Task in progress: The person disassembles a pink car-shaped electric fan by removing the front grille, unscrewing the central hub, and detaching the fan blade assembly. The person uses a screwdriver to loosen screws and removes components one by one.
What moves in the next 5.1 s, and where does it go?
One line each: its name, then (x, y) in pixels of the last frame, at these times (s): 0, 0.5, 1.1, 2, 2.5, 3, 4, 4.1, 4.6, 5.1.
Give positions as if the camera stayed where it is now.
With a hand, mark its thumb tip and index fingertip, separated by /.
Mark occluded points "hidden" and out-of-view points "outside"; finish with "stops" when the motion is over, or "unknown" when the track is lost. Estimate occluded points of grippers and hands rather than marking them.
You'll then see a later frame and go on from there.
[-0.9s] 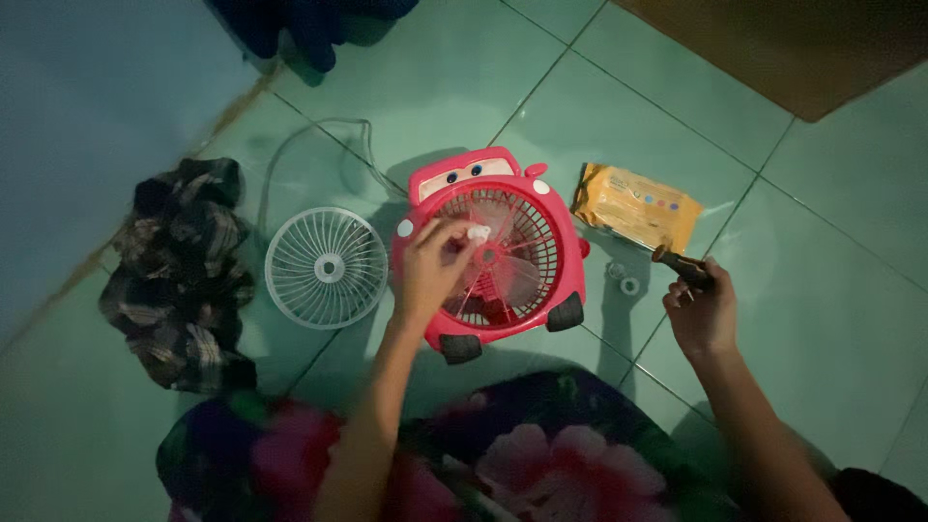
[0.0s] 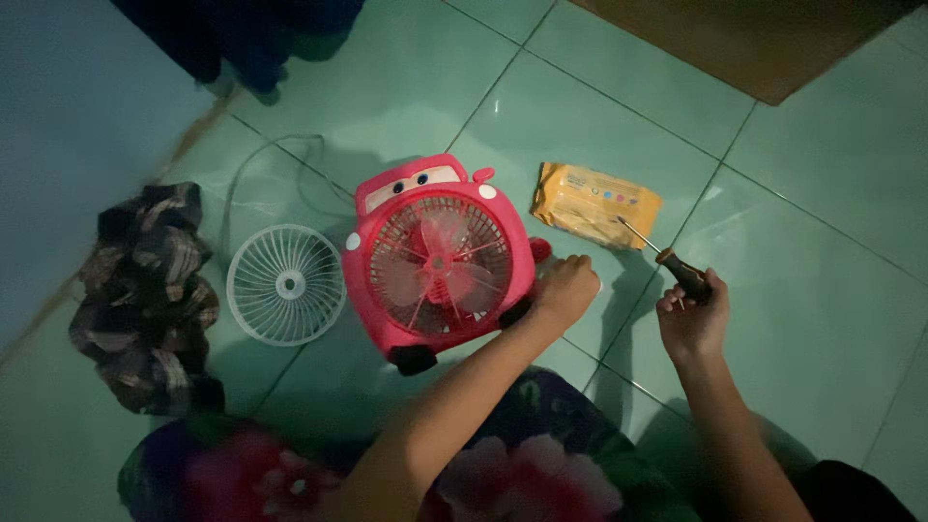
pink car-shaped fan: (439, 264) (439, 264) (439, 264) (448, 256) (427, 236) (399, 187) (417, 258) stops
black and orange screwdriver: (671, 262) (673, 263) (655, 263) (632, 254) (638, 255) (634, 254) (564, 282) (552, 290) (526, 302) (514, 307)
left hand: (581, 282)/(580, 282) (577, 294)/(575, 296) (578, 278)/(563, 279) (469, 191)/(435, 142) (426, 186)/(429, 134) (417, 182)/(423, 143) (429, 349)/(432, 327) (430, 352)/(433, 330) (428, 354)/(440, 329) (437, 353)/(439, 333)
right hand: (713, 273)/(694, 284) (714, 272)/(695, 281) (695, 267)/(678, 278) (670, 261)/(655, 274) (676, 260)/(663, 271) (673, 259)/(657, 271) (588, 265)/(585, 277) (568, 277)/(565, 284) (529, 297)/(540, 288) (512, 311)/(526, 295)

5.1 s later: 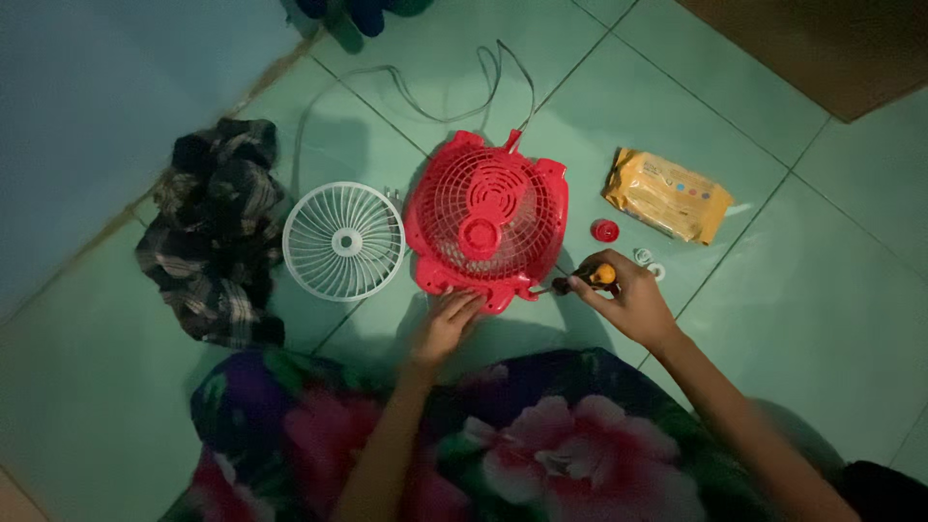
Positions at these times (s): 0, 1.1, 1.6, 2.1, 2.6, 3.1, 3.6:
pink car-shaped fan: (487, 220) (487, 221) (484, 220) (492, 204) stops
black and orange screwdriver: (574, 281) (558, 284) (551, 288) (538, 277) stops
left hand: (477, 316)/(484, 296) (490, 320)/(480, 299) (497, 307)/(476, 289) (487, 295)/(471, 275) stops
right hand: (573, 285)/(587, 272) (552, 295)/(565, 278) (553, 306)/(551, 280) (540, 295)/(534, 269) (520, 271)/(565, 273) (540, 283)/(523, 246) (534, 295)/(526, 267)

